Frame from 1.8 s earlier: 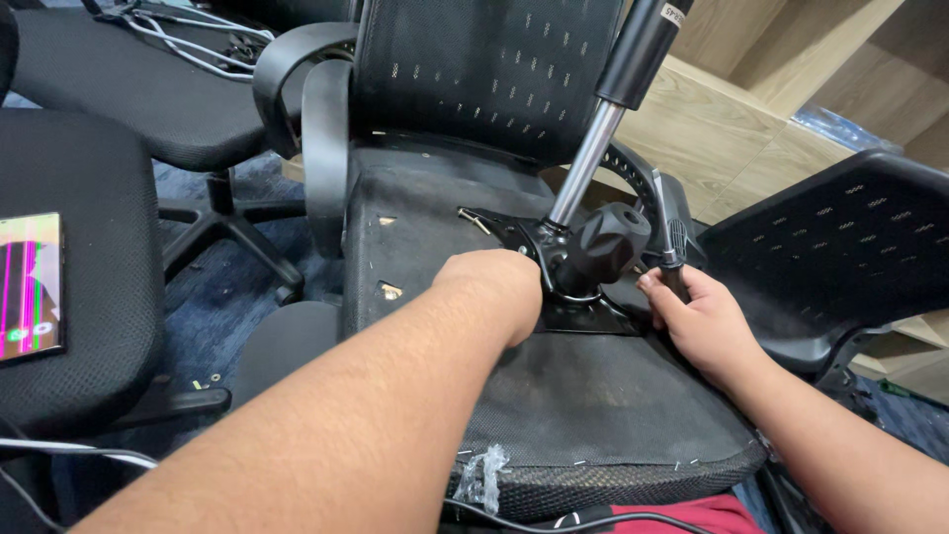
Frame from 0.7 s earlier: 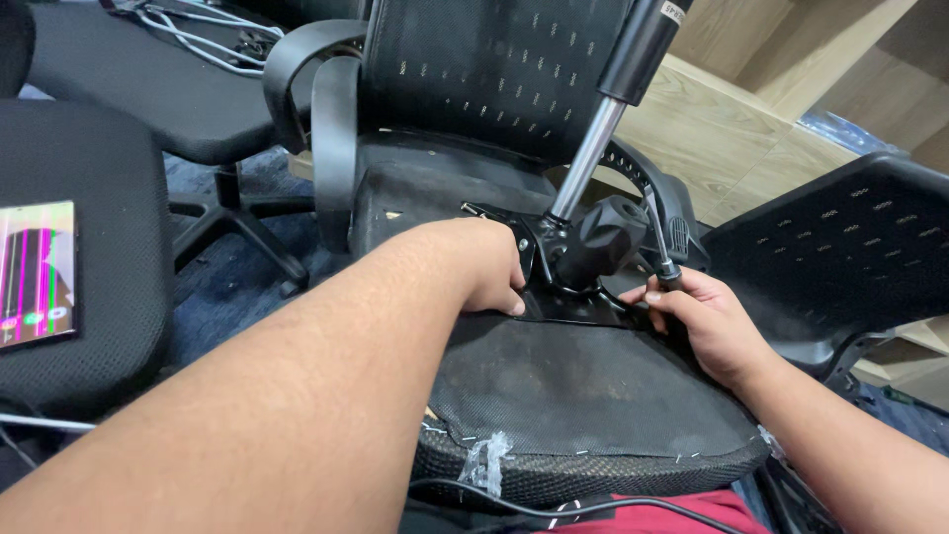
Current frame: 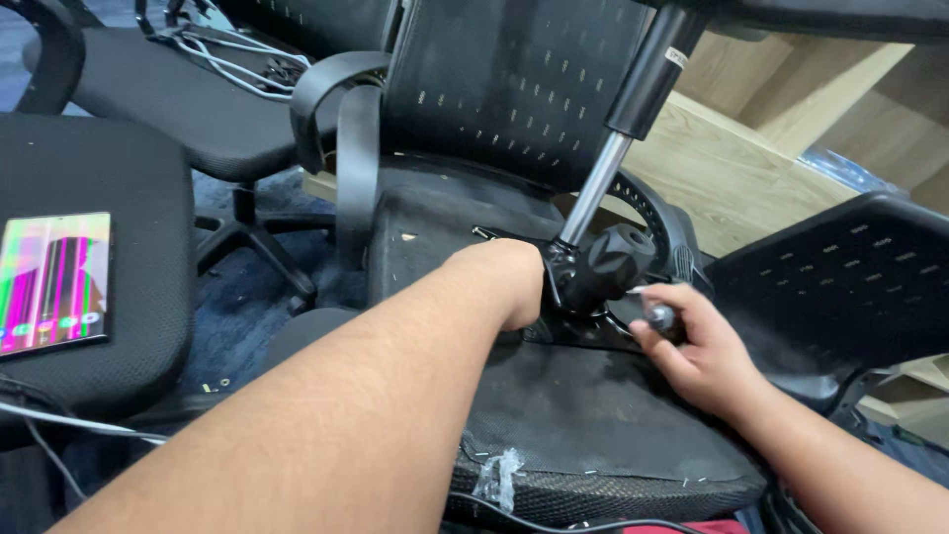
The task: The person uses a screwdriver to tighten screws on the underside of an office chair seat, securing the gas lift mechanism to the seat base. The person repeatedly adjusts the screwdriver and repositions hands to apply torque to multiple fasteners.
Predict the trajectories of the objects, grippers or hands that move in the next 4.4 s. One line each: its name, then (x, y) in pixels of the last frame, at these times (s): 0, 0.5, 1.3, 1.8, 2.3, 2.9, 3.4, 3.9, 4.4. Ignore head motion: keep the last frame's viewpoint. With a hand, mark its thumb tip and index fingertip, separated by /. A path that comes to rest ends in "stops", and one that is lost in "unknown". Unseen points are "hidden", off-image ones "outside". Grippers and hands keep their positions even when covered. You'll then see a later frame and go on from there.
black-handled flathead screwdriver: (657, 313) (586, 223) (536, 271) (528, 285) (541, 291) (542, 284) (538, 280) stops
left hand: (502, 312)/(512, 315) (514, 315)/(522, 308) (537, 295)/(529, 290) (493, 247)/(481, 242) (482, 233)/(470, 226) (452, 227)/(461, 221) (406, 229)/(418, 216) (423, 230)/(417, 218) (405, 238)/(415, 224)
right hand: (636, 325)/(642, 292) (580, 275)/(577, 248) (549, 301)/(547, 294) (542, 312)/(538, 306) (555, 318)/(548, 312) (555, 312)/(546, 310) stops

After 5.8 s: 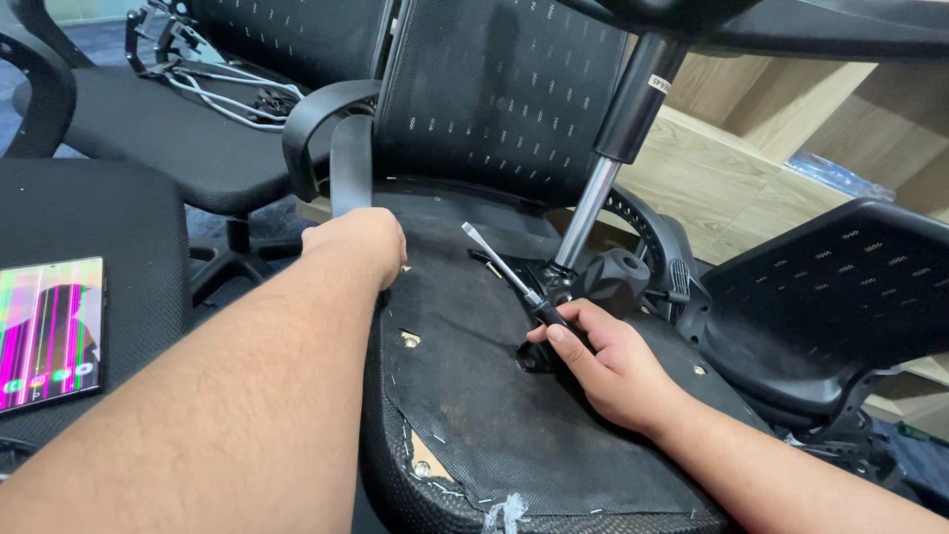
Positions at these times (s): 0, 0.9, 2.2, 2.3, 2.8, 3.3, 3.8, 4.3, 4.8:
small metal screw: hidden hidden hidden hidden hidden hidden (412, 342) (409, 333) (407, 321)
left hand: (385, 266)/(396, 262) (390, 264)/(394, 251) (399, 235)/(404, 231) (405, 251)/(409, 238) (414, 364)/(409, 368) (420, 373)/(420, 360) (399, 351)/(413, 338) (391, 334)/(411, 320) (408, 312)/(413, 304)

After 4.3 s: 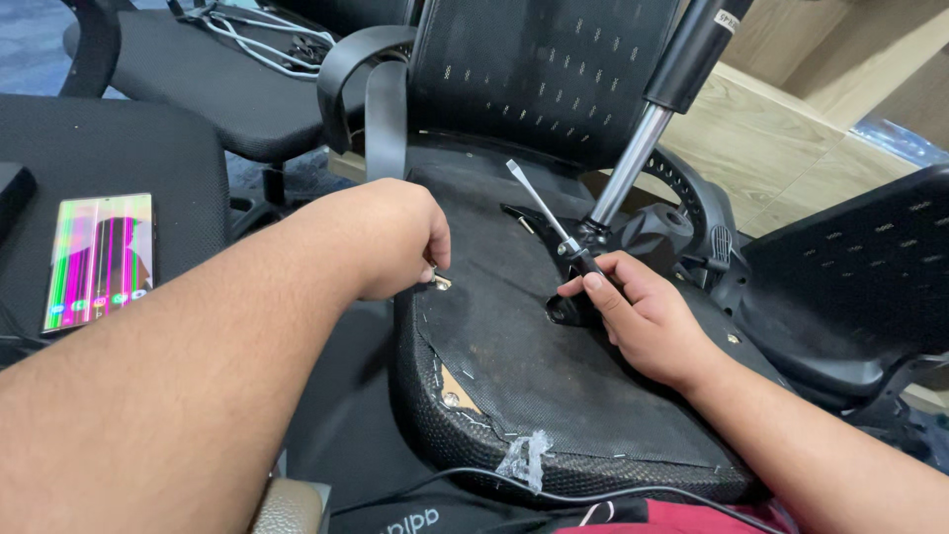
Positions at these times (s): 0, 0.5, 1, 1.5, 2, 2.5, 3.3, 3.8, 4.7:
black-handled flathead screwdriver: (572, 249) (571, 250) (626, 233) (618, 237) (558, 267) (573, 253) (553, 230) (547, 228) (504, 195)
small metal screw: (440, 280) (439, 269) (495, 264) (547, 260) stops
left hand: (423, 280)/(442, 269) (439, 261)/(445, 253) (540, 288)/(549, 277) (492, 252)/(505, 247) (412, 331)/(404, 294) (410, 334)/(398, 303) (414, 327)/(382, 293) (416, 326)/(385, 295) (408, 326)/(394, 291)
right hand: (587, 282)/(573, 290) (589, 285)/(577, 285) (634, 270)/(620, 264) (637, 288)/(635, 253) (613, 285)/(625, 252) (654, 217)/(661, 198) (619, 184)/(633, 164) (608, 179)/(620, 157) (532, 106)/(540, 110)

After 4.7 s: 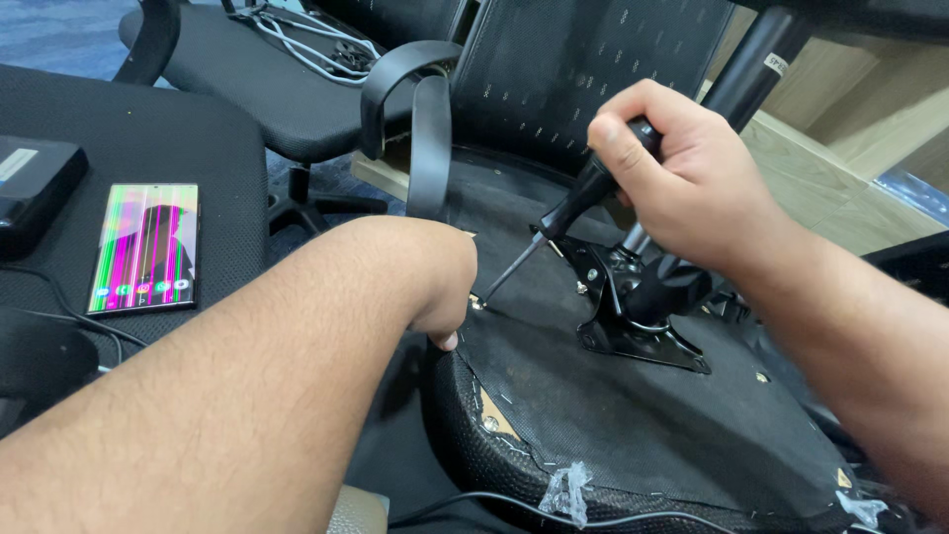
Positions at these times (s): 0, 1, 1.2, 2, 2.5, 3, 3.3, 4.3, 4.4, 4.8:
black-handled flathead screwdriver: (555, 223) (559, 195) (556, 196) (556, 191) (554, 196) (557, 202) (557, 208) (554, 215) stops
left hand: (442, 343)/(427, 305) (569, 211)/(561, 213) (569, 214)/(551, 224) (574, 226)/(531, 206) (594, 223)/(563, 210) (579, 230)/(553, 236) (576, 237)/(555, 235) (576, 249)/(544, 255) (576, 248)/(548, 254) (574, 247)/(550, 249)
right hand: (593, 140)/(599, 144) (559, 143)/(570, 146) (562, 144)/(572, 145) (582, 149)/(571, 126) (582, 161)/(568, 134) (588, 152)/(575, 130) (583, 149)/(577, 152) (591, 160)/(582, 147) (604, 158)/(589, 137) (593, 167)/(593, 130)

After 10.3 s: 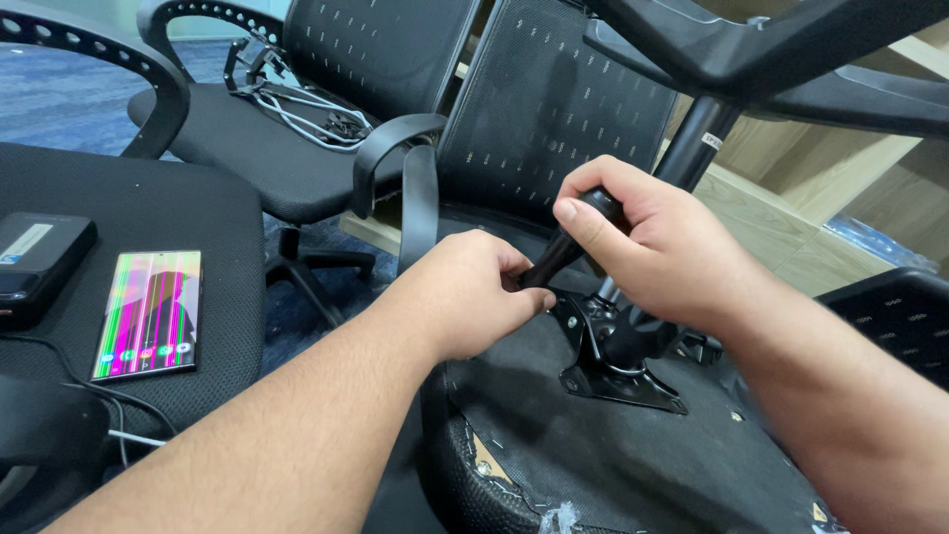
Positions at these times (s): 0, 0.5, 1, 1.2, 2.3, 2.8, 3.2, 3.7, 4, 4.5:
right hand: (571, 222)/(566, 209) (590, 241)/(570, 216) (581, 240)/(553, 199) (571, 225)/(556, 204) (577, 221)/(553, 207) (579, 219)/(560, 208) (581, 216)/(564, 210) (576, 219)/(567, 213) stops

